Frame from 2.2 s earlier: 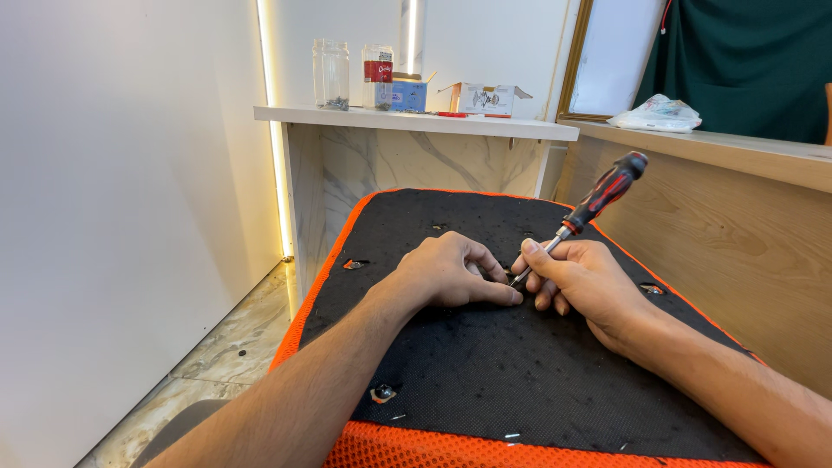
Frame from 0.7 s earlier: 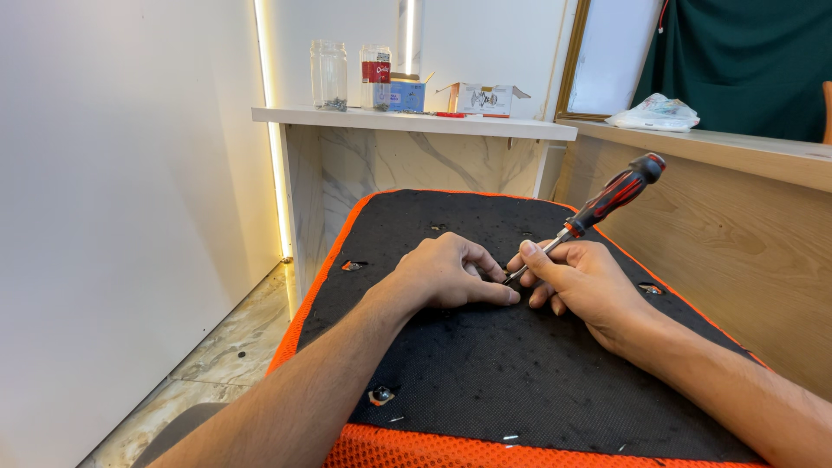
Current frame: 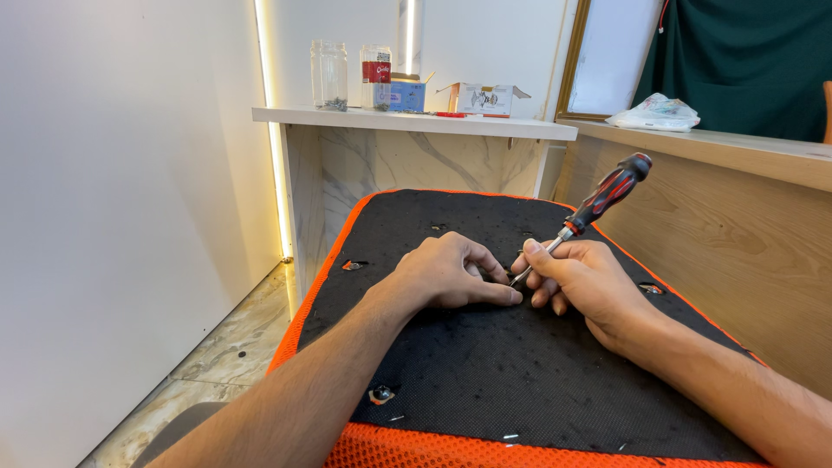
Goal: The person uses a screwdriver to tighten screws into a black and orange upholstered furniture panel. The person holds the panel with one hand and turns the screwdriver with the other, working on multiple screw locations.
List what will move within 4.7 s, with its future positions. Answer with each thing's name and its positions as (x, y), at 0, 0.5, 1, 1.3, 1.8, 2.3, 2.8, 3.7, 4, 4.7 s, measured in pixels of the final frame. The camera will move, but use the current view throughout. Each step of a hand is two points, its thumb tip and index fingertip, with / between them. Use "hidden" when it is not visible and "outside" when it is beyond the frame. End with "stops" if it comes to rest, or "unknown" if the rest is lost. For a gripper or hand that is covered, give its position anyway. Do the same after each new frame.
red and black screwdriver: (586, 214) (602, 216) (592, 214) (592, 212) (586, 210) (583, 207) (584, 212) (583, 210) (579, 209) (700, 178)
left hand: (515, 304)/(496, 284) (513, 304)/(494, 287) (512, 303)/(493, 284) (513, 303)/(495, 287) (514, 304)/(494, 285) (513, 304)/(494, 285) (513, 302)/(493, 284) (513, 303)/(494, 285) (513, 303)/(493, 287) (509, 269)/(481, 285)
right hand: (532, 244)/(520, 273) (534, 241)/(519, 268) (532, 242)/(517, 270) (538, 241)/(526, 270) (530, 244)/(519, 278) (531, 245)/(521, 276) (530, 244)/(519, 276) (530, 243)/(521, 274) (528, 245)/(520, 277) (634, 189)/(605, 224)

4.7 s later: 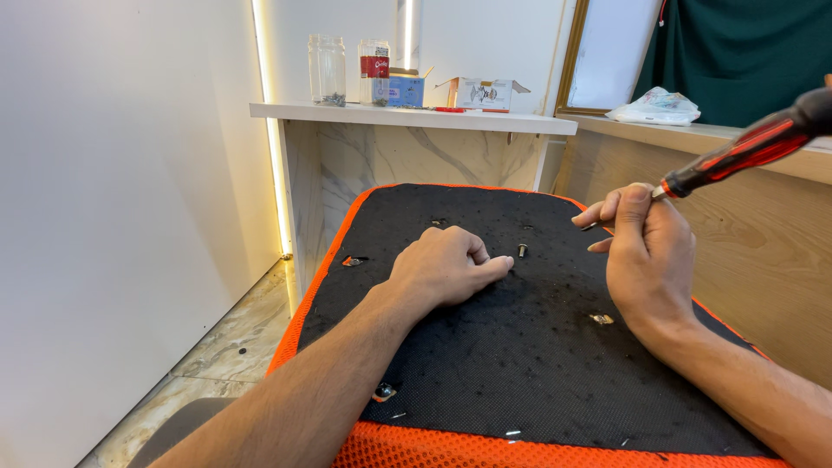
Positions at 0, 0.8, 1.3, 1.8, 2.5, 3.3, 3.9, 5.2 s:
red and black screwdriver: (702, 173) (577, 245) (728, 92) (621, 184) (667, 198) (659, 192) (651, 193) (461, 146)
left hand: (509, 266)/(481, 282) (505, 276)/(477, 289) (505, 274)/(477, 289) (507, 262)/(478, 275) (488, 254)/(483, 254) (438, 218)/(440, 215) (438, 231)/(436, 215) (439, 241)/(441, 230)
right hand: (635, 185)/(606, 220) (596, 260)/(610, 291) (688, 135)/(661, 174) (646, 209)/(624, 237) (640, 201)/(629, 219) (658, 192)/(617, 224) (655, 198)/(602, 222) (449, 148)/(479, 83)

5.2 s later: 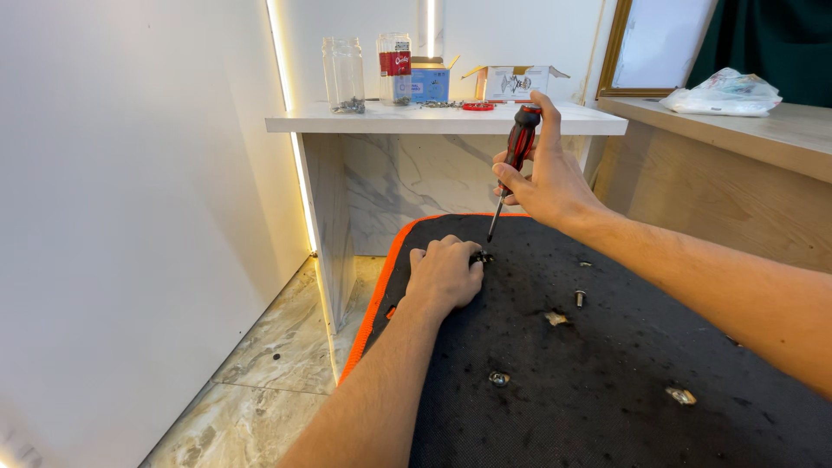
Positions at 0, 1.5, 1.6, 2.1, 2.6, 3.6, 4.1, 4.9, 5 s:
red and black screwdriver: (511, 166) (480, 176) (481, 175) (479, 179) (478, 183) (485, 191) (492, 195) stops
right hand: (498, 168)/(534, 94) (469, 182)/(485, 113) (468, 183)/(486, 116) (464, 186)/(486, 119) (468, 186)/(477, 126) (479, 196)/(484, 136) (487, 199)/(494, 142) stops

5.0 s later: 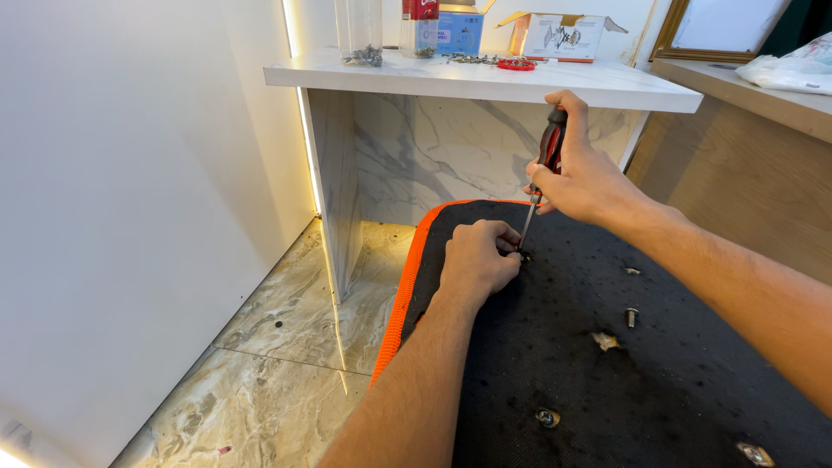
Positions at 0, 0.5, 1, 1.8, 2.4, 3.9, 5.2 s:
red and black screwdriver: (543, 172) (534, 171) (530, 172) (530, 175) (532, 171) (536, 174) (517, 172)
left hand: (511, 259)/(517, 243) (513, 258)/(503, 241) (516, 263)/(494, 234) (517, 266)/(494, 240) (517, 265)/(499, 240) (512, 265)/(504, 245) (517, 264)/(509, 245)
right hand: (529, 171)/(547, 99) (525, 166)/(536, 89) (520, 178)/(532, 105) (518, 182)/(537, 114) (515, 163)/(531, 102) (520, 169)/(538, 96) (506, 174)/(513, 111)

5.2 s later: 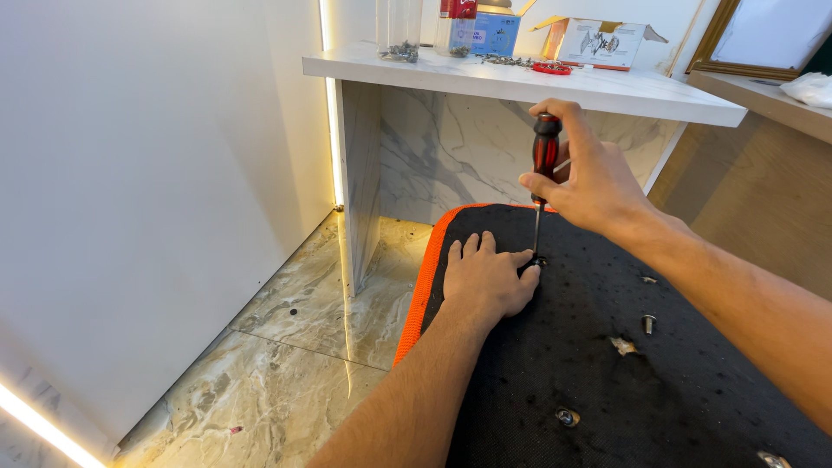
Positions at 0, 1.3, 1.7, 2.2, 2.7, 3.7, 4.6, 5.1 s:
red and black screwdriver: (542, 178) (557, 185) (559, 186) (560, 191) (562, 191) (567, 197) (559, 188) (557, 193)
left hand: (535, 271)/(528, 251) (531, 277)/(524, 258) (532, 278)/(501, 247) (529, 279)/(503, 252) (531, 280)/(522, 261) stops
right hand: (530, 179)/(543, 116) (545, 175)/(560, 115) (544, 182)/(560, 114) (547, 192)/(574, 123) (543, 184)/(575, 123) (555, 189)/(593, 130) (549, 180)/(577, 121) (540, 182)/(571, 161)

